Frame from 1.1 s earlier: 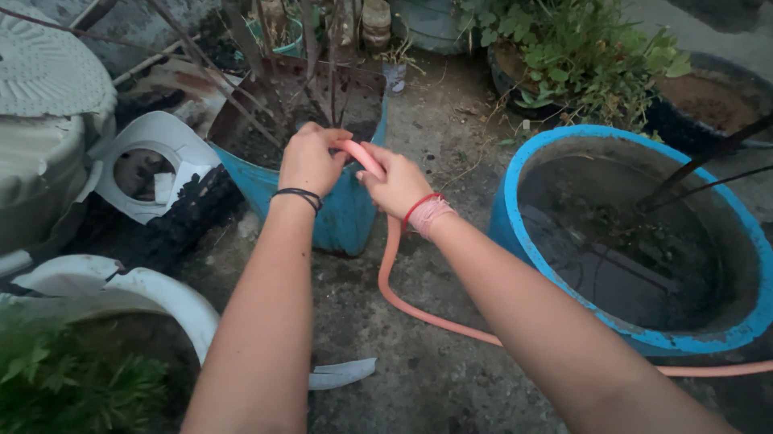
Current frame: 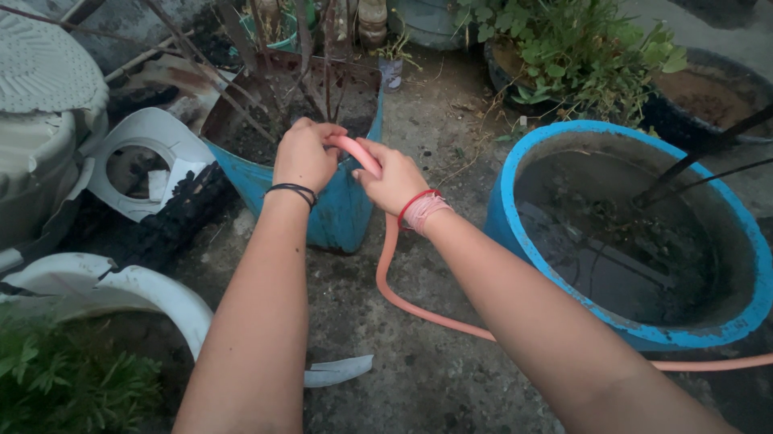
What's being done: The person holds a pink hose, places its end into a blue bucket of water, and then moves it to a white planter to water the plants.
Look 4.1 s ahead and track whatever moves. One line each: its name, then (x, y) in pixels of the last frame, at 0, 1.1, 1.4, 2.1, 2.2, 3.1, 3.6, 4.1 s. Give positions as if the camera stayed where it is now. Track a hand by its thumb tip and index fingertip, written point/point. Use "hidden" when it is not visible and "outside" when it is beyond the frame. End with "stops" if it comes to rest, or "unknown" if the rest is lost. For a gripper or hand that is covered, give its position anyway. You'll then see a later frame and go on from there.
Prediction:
pink hose: (383, 275) (378, 279) (382, 287) (384, 282) (383, 281) (383, 280) (391, 270) (407, 262)
left hand: (334, 150)/(341, 131) (329, 145)/(339, 131) (335, 132)/(332, 132) (341, 134)/(318, 144) (337, 136)/(316, 144) (318, 133)/(298, 124) (297, 143)/(293, 123) (306, 150)/(311, 128)
right hand: (357, 175)/(359, 138) (348, 171)/(346, 138) (347, 167)/(342, 147) (356, 167)/(348, 150) (351, 171)/(349, 149) (354, 154)/(345, 147) (376, 151)/(370, 115) (390, 125)/(393, 107)

